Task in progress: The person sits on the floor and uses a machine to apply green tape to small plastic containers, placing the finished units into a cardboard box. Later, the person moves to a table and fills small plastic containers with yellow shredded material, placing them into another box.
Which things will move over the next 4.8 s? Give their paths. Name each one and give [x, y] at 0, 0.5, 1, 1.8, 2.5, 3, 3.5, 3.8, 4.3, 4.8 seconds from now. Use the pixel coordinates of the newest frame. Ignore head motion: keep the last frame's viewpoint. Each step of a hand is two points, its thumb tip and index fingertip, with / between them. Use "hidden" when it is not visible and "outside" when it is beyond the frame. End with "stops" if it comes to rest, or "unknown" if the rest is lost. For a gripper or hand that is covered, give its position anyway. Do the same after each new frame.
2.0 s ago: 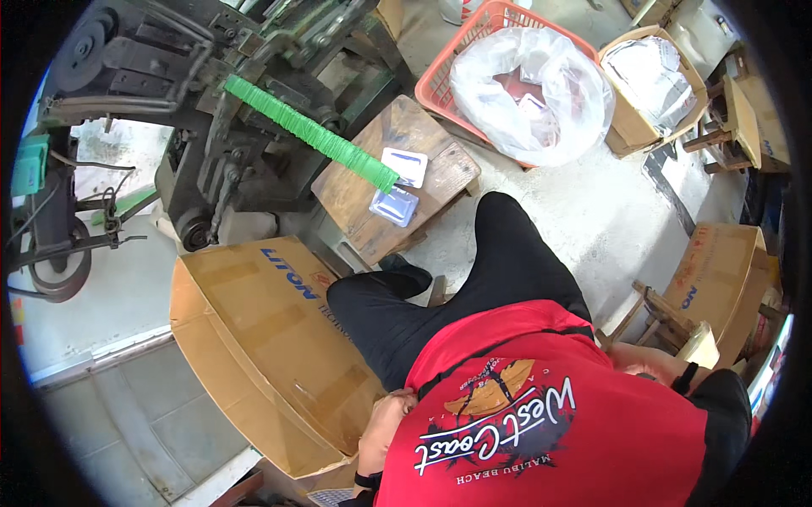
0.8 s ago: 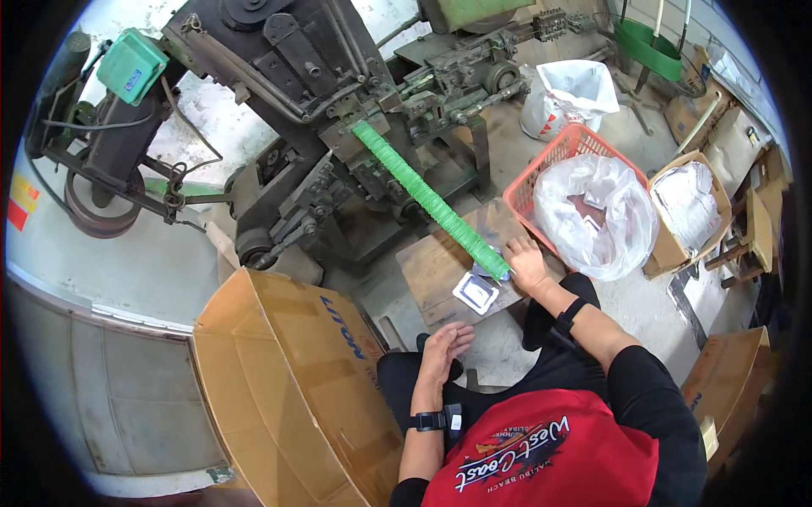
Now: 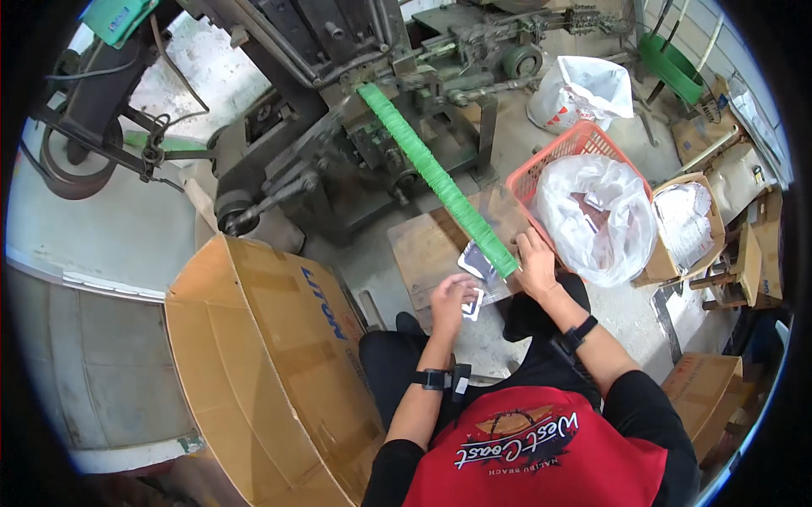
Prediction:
stack of clear blister trays with blue-white cards: [471, 302] [459, 287] [448, 280] [452, 298] [422, 285] [449, 290] stops
small clear plastic tray: hidden hidden hidden [464, 287] [519, 302] [510, 309] [490, 299] [509, 294] [496, 270] [498, 273]
left hand: [463, 283]/[469, 277] [451, 285]/[443, 289] [445, 275]/[439, 269] [444, 272]/[446, 269] [412, 260]/[423, 264] [406, 272]/[407, 265] [475, 282]/[492, 284] [480, 277]/[506, 271] [471, 255]/[488, 244] [473, 258]/[495, 250]
right hand: [515, 256]/[513, 244] [476, 276]/[473, 269] [464, 285]/[464, 277] [462, 296]/[462, 293] [529, 301]/[536, 301] [525, 314]/[525, 315] [510, 308]/[505, 305] [534, 267]/[512, 242] [508, 247]/[495, 239] [513, 258]/[498, 248]

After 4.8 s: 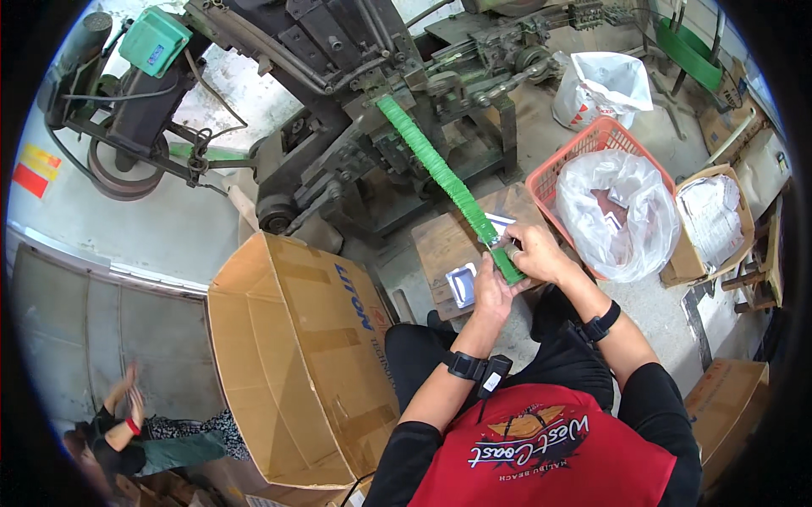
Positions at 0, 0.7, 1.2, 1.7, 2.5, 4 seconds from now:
small clear plastic tray: [509, 267] [519, 310] [245, 319] [352, 395] [359, 406] hidden
left hand: [484, 253]/[506, 246] [520, 283]/[531, 296] [229, 307]/[236, 310] [350, 390]/[352, 389] [370, 412]/[375, 412] [456, 286]/[456, 288]
right hand: [519, 252]/[505, 243] [568, 272]/[561, 258] [477, 294]/[474, 287] [498, 302]/[486, 294] [498, 317]/[494, 311] [471, 294]/[468, 290]

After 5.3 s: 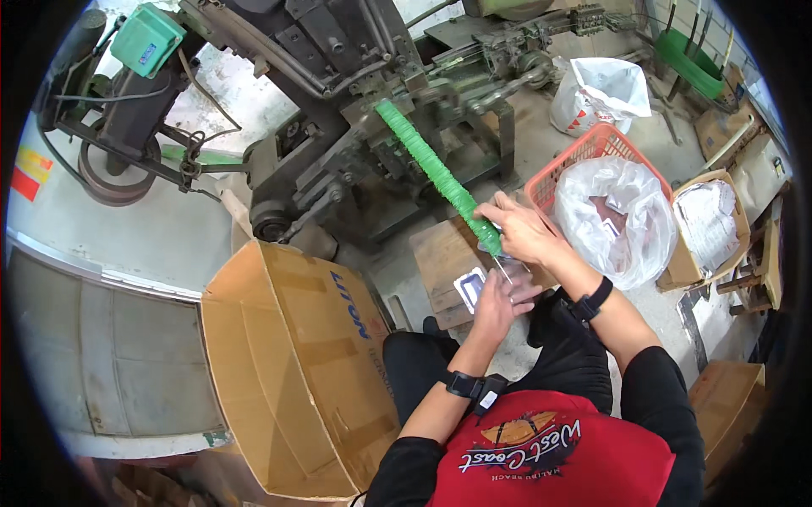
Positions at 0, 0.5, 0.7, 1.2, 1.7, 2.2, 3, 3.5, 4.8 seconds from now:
stack of clear blister trays with blue-white cards: [472, 289] [472, 289] [472, 289] [472, 289] [472, 289] [472, 289] [471, 291] [475, 286] [497, 279]
small clear plastic tray: [513, 281] [509, 270] [509, 266] [507, 266] [527, 310] [535, 333] [411, 341] [305, 337] [370, 436]
left hand: [489, 270]/[516, 267] [478, 251]/[508, 244] [480, 253]/[508, 247] [488, 241]/[507, 243] [513, 281]/[528, 284] [534, 310]/[545, 314] [371, 312]/[409, 314] [273, 320]/[298, 312] [377, 446]/[380, 446]
right hand: [506, 232]/[483, 215] [503, 227]/[487, 218] [506, 231]/[491, 223] [516, 256]/[509, 242] [543, 293]/[530, 275] [553, 284]/[546, 272] [480, 283]/[477, 276] [492, 285]/[496, 265] [510, 276]/[515, 265]

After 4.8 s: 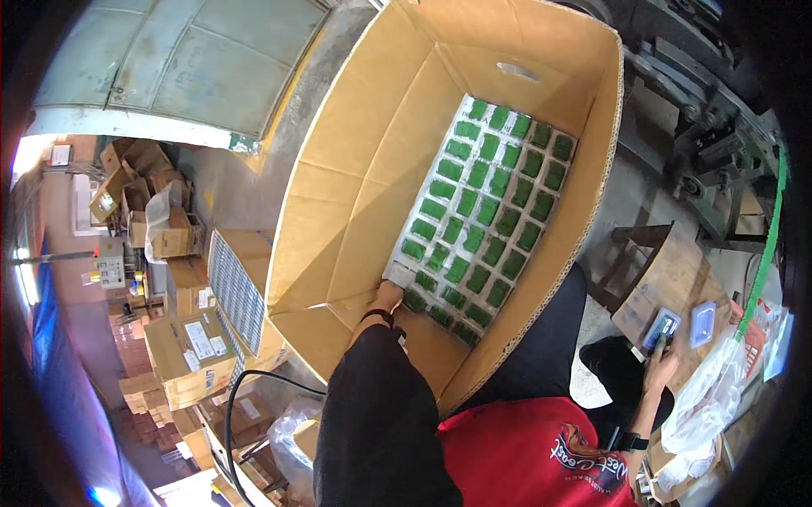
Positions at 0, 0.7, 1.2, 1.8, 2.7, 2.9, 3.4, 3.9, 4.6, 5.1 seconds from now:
stack of clear blister trays with blue-white cards: [660, 331] [660, 321] [662, 319] [651, 317] [657, 314] [661, 322] [663, 330] stops
small clear plastic tray: [400, 275] [415, 254] stops
small clear plastic tray: hidden hidden hidden hidden hidden hidden [653, 333] [665, 364] [689, 375] [670, 433]
left hand: [398, 291]/[399, 292] [384, 248]/[387, 251] [731, 322]/[714, 314] [641, 298]/[641, 299] [648, 291]/[644, 289] [649, 285]/[647, 281] [651, 296]/[663, 309] [672, 336]/[675, 348] [697, 347]/[703, 350] [693, 417]/[681, 420]
right hand: [663, 338]/[670, 333] [653, 337]/[664, 331] [647, 323]/[651, 319] [645, 315]/[648, 310] [645, 317]/[651, 318] [653, 323]/[659, 323] [645, 372]/[662, 353] [723, 368]/[741, 342] [706, 385]/[709, 368] [696, 427]/[710, 413]

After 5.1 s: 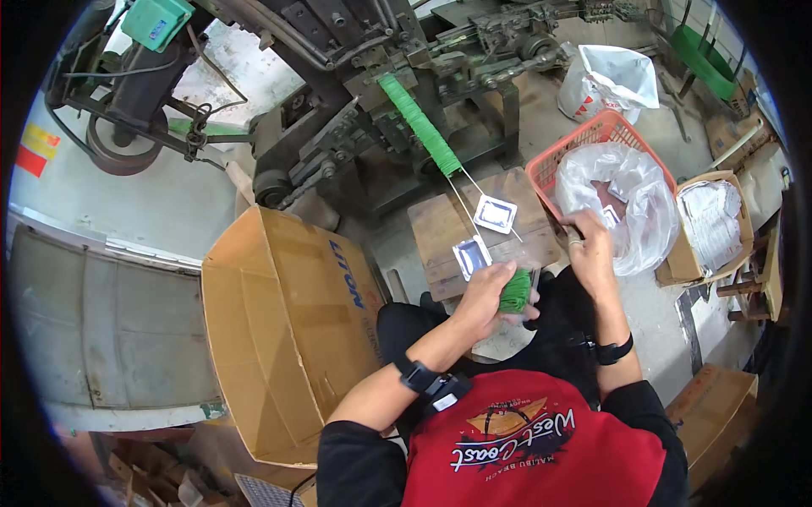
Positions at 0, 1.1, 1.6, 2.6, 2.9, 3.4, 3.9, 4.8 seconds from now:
small clear plastic tray: [515, 290] [345, 399] [341, 406] hidden hidden hidden hidden hidden
left hand: [511, 259]/[523, 270] [336, 395]/[338, 394] [327, 395]/[328, 399] [247, 314]/[251, 319] [336, 335]/[337, 332] [426, 307]/[424, 305] [452, 296]/[448, 294] [451, 308]/[448, 304]
right hand: [576, 242]/[564, 222] [570, 300]/[567, 295] [561, 299]/[558, 293] [588, 222]/[585, 221] [594, 234]/[591, 228] [701, 279]/[703, 278] [698, 276]/[697, 278] [689, 272]/[689, 275]

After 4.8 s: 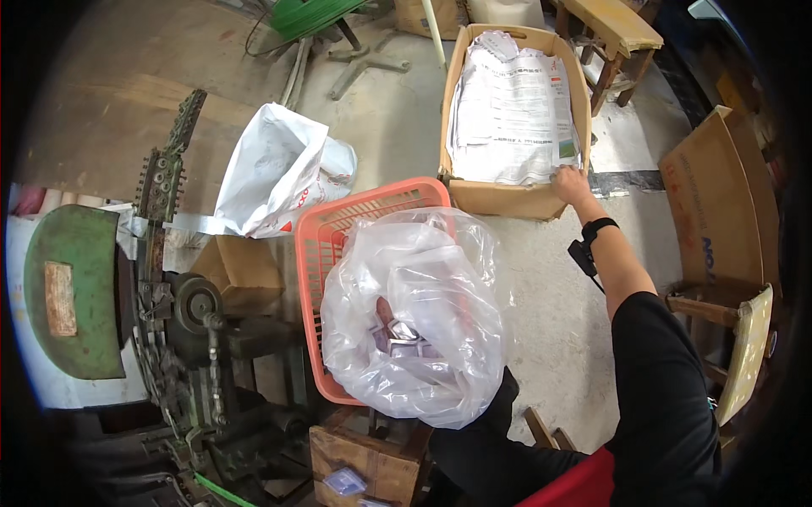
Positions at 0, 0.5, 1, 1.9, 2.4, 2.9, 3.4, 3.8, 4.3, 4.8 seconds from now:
newspaper sheet with green and blue picture: [515, 119] [552, 107] [563, 134] outside outside outside outside outside hidden hidden
left hand: outside outside outside outside/[452, 505] outside outside outside unknown
right hand: [555, 178]/[558, 175] [592, 187]/[584, 159] [639, 180]/[640, 151] outside outside outside outside unknown

